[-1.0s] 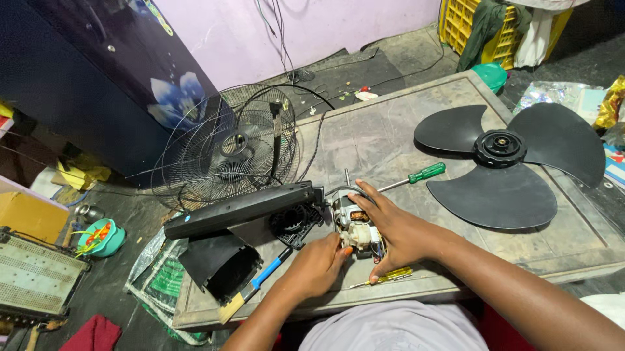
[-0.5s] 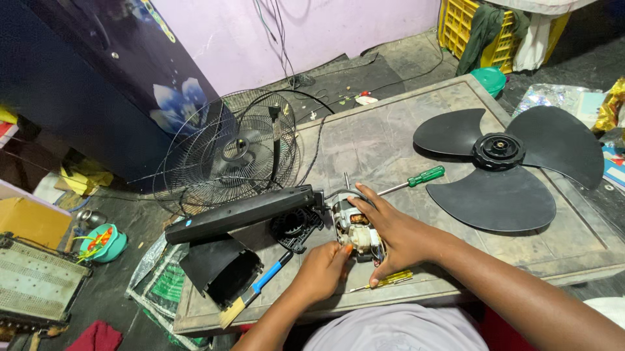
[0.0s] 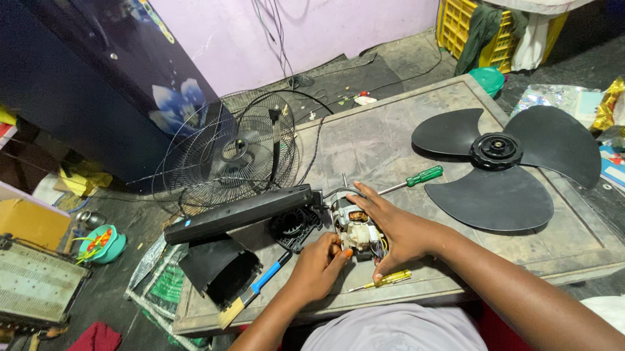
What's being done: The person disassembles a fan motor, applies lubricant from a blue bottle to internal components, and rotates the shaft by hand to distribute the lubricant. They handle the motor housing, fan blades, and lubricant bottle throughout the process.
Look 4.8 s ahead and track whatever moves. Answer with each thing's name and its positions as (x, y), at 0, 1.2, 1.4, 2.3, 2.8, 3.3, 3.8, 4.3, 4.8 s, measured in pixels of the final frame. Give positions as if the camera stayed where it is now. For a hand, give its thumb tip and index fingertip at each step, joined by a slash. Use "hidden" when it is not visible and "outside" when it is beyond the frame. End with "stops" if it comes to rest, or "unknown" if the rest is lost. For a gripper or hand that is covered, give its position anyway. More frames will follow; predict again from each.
left hand: (348, 253)/(340, 247) (348, 255)/(339, 233) (348, 252)/(339, 233) (347, 260)/(335, 236) (352, 259)/(340, 234) (351, 248)/(337, 242) (352, 258)/(337, 249) stops

